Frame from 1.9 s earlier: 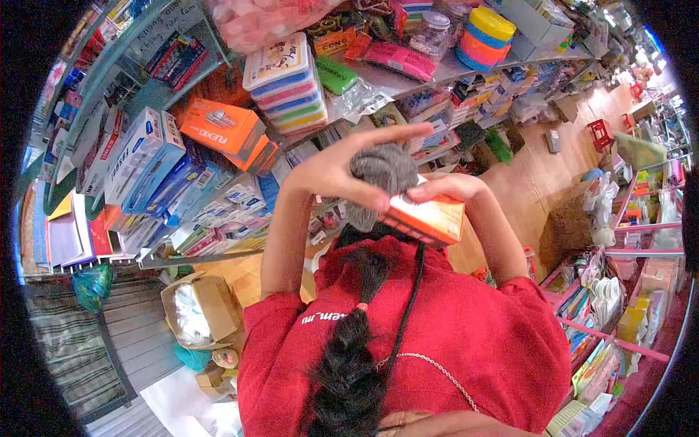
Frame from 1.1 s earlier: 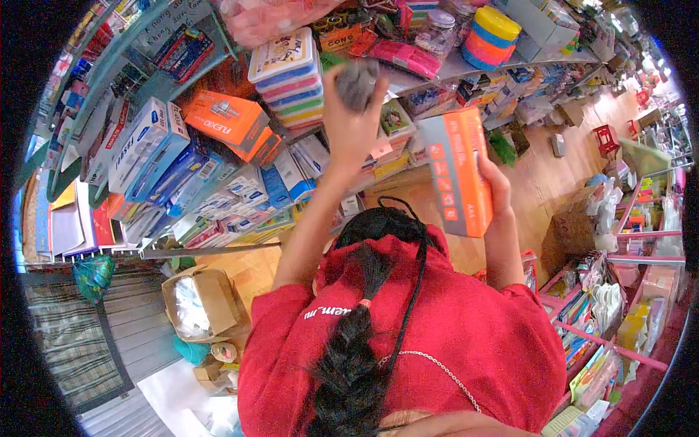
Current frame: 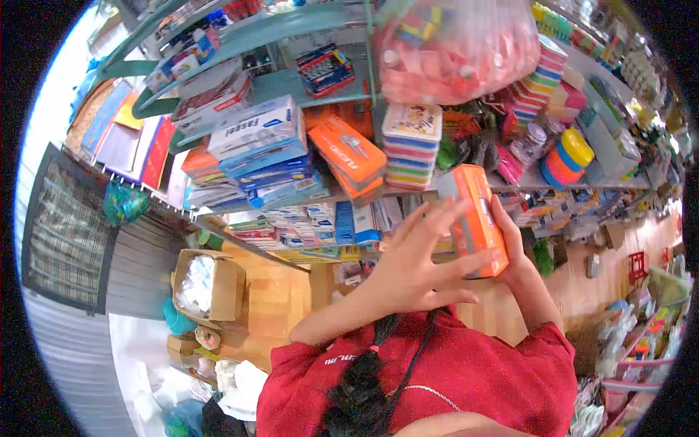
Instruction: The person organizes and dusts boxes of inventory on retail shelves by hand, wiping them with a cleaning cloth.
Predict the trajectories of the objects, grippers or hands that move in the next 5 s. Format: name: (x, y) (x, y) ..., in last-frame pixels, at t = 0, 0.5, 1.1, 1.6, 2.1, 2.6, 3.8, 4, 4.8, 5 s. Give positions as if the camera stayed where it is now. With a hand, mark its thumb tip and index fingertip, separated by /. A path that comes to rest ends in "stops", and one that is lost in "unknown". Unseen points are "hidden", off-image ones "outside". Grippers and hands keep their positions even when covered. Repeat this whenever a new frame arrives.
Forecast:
orange Flexio box: (472, 222) (359, 174) (188, 44) (187, 46) (198, 48) (193, 53) stops
orange Flexio box: (347, 150) (347, 150) (347, 150) (347, 150) (347, 150) (347, 150) (363, 141) (323, 67) (218, 36) (219, 37)
left hand: (470, 294)/(489, 250) (362, 246)/(356, 206) (206, 46)/(192, 32) (199, 61)/(179, 36) (181, 99)/(178, 82) (147, 130)/(148, 121) (244, 165)/(229, 143) (246, 157)/(226, 129) (198, 72)/(186, 50) (199, 72)/(185, 50)
right hand: (496, 193)/(455, 194) (397, 173)/(363, 168) (259, 82)/(256, 61) (196, 59)/(208, 32) (209, 41)/(221, 24) (193, 45)/(199, 10) (387, 182)/(388, 138) (348, 87)/(362, 46) (223, 43)/(225, 19) (226, 43)/(230, 22)

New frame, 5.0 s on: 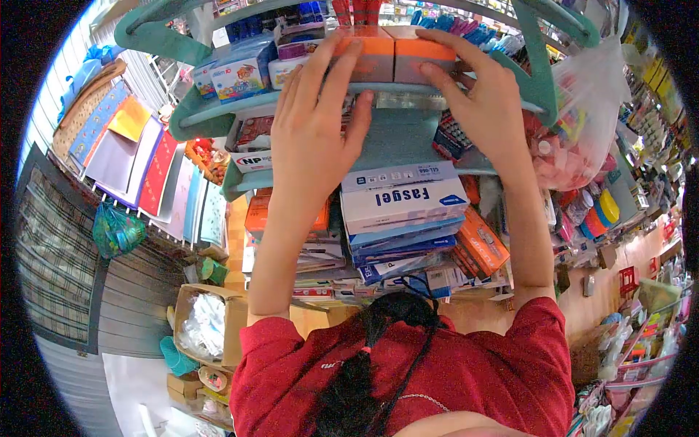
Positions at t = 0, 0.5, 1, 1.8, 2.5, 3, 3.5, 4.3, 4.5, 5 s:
orange Flexio box: (482, 240) (482, 240) (482, 238) (586, 168) (478, 69) stops
orange Flexio box: (466, 260) (466, 260) (466, 260) (466, 260) (466, 260) (466, 260) (470, 245) (529, 251) (589, 181) (526, 70)
left hand: (364, 94)/(357, 45) (420, 237)/(430, 221) (492, 273)/(497, 241) (564, 243)/(606, 213) (455, 69)/(480, 45) (463, 74)/(457, 45) (481, 99)/(462, 44) (468, 77)/(482, 46) (471, 73)/(481, 45) (459, 69)/(478, 45)
right hand: (422, 69)/(427, 38) (535, 193)/(541, 170) (512, 271)/(514, 250) (566, 238)/(598, 201) (491, 70)/(493, 54) (513, 75)/(520, 57) (490, 275)/(482, 253) (552, 281)/(550, 258) (603, 226)/(612, 190) (535, 93)/(532, 60)

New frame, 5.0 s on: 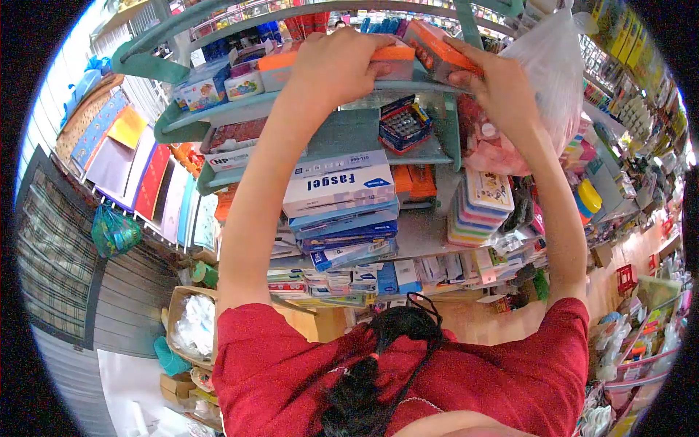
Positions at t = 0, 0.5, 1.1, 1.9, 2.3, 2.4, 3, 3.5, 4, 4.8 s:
orange Flexio box: (277, 67) (277, 67) (287, 67) (298, 67) (299, 43) (299, 43) hidden hidden hidden hidden
orange Flexio box: (337, 60) (337, 60) (337, 60) (337, 60) (339, 57) (340, 57) hidden hidden hidden (300, 76)
orange Flexio box: (392, 60) (388, 60) (341, 59) (382, 55) (391, 65) stops
orange Flexio box: (441, 52) (434, 63) (395, 58) (425, 60) (427, 56) (430, 58) (445, 59) stops
orange Flexio box: (226, 204) (226, 204) (226, 204) (226, 204) (226, 204) (226, 204) (226, 204) (256, 208) (245, 213) (328, 156)
left hand: (375, 64)/(393, 39) (383, 74)/(386, 35) (336, 71)/(337, 43) (303, 77)/(308, 47) (329, 67)/(339, 39) (329, 71)/(338, 46) (264, 170)/(258, 133) (256, 226)/(241, 199) (239, 231)/(228, 209) (319, 208)/(298, 165)
right hand: (455, 73)/(448, 42) (428, 73)/(422, 46) (387, 67)/(382, 43) (390, 64)/(383, 45) (408, 63)/(405, 38) (409, 65)/(407, 43) (425, 170)/(424, 129) (375, 221)/(392, 167) (389, 205)/(404, 160) (369, 204)/(390, 137)

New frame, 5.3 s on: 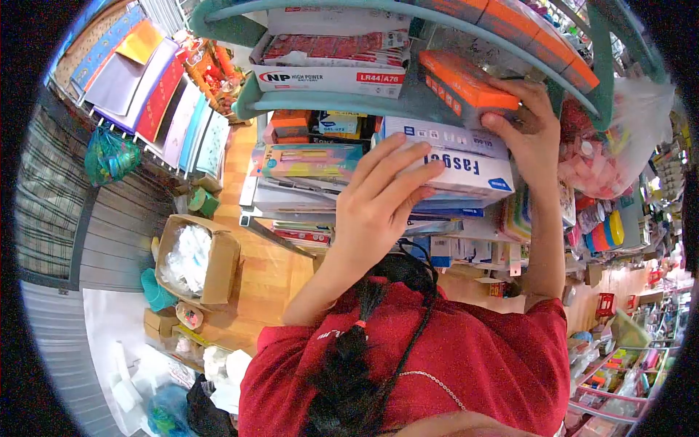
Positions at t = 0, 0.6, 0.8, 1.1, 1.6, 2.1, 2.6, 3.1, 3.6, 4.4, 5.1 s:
orange Flexio box: (467, 87) (441, 84) (434, 83) (430, 80) (425, 71) (423, 71) (426, 80) stops
dark box of batteries: hidden hidden hidden hidden hidden hidden (505, 106) (499, 94) (467, 63) (461, 75) (468, 81)
left hand: (424, 190)/(438, 166) (426, 193)/(441, 168) (426, 192)/(441, 169) (428, 193)/(444, 172) (427, 190)/(441, 168) (433, 192)/(447, 171) (433, 192)/(445, 169) (433, 193)/(446, 171) (434, 191)/(446, 171) (429, 186)/(442, 164) (419, 203)/(434, 158)
right hand: (482, 119)/(493, 84) (444, 116)/(444, 76) (436, 111)/(437, 72) (426, 110)/(424, 71) (427, 107)/(420, 72) (419, 108)/(421, 79) (512, 100)/(514, 72) (492, 120)/(515, 73) (450, 83)/(492, 40) (482, 88)/(500, 54) (540, 169)/(539, 151)

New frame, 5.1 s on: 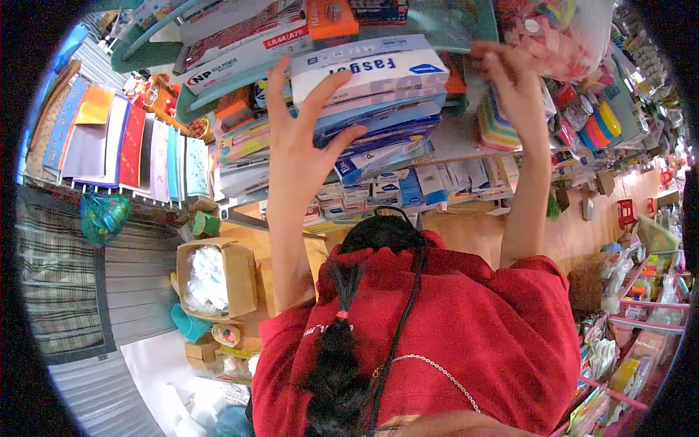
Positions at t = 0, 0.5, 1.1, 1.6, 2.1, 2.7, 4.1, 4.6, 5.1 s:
stack of white and blue Fasgel pen boxes: (369, 83) (369, 85) (366, 93) (382, 85) (359, 91) (361, 97) (350, 116) (339, 112) (362, 101)
left hand: (358, 129)/(342, 75) (356, 128)/(337, 81) (345, 131)/(322, 84) (401, 146)/(393, 74) (288, 112)/(267, 78) (308, 115)/(277, 87) (317, 121)/(316, 71) (327, 108)/(307, 60) (460, 210)/(456, 178)
right hand: (483, 57)/(476, 41) (436, 88)/(426, 58) (459, 100)/(446, 69) (452, 103)/(448, 68) (436, 118)/(444, 63) (417, 117)/(431, 81) (511, 150)/(513, 134) (541, 184)/(540, 171) (505, 245)/(500, 241)

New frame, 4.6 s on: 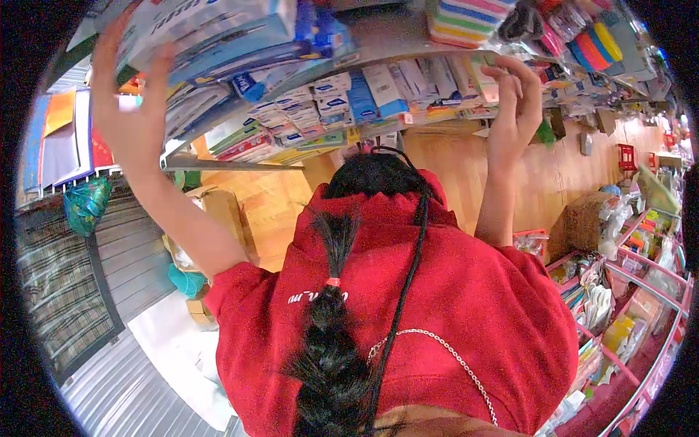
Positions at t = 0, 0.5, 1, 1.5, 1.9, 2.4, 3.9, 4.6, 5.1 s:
stack of white and blue Fasgel pen boxes: (213, 33) (244, 11) stops
white pen box with blue end: (384, 91) (397, 88) (371, 87) (366, 97) (362, 89) (364, 86) (365, 104) stops
white Fasgel pen box: (413, 81) (413, 81) (413, 81) (405, 75) (419, 75) (417, 81) (368, 74) stops
left hand: (162, 39)/(132, 13) (420, 121)/(408, 82) (385, 115)/(371, 101) (374, 121)/(365, 116) (368, 119)/(347, 116) (376, 113)/(379, 99) (381, 116)/(369, 108) (408, 128)/(392, 116) (412, 119)/(392, 115)
right hand: (507, 76)/(504, 60) (478, 162)/(472, 157) (441, 112)/(442, 97) (402, 95)/(415, 70) (432, 81)/(421, 85) (445, 89)/(425, 84) (428, 98)/(430, 91) (419, 104)/(417, 98) (420, 102)/(421, 102)

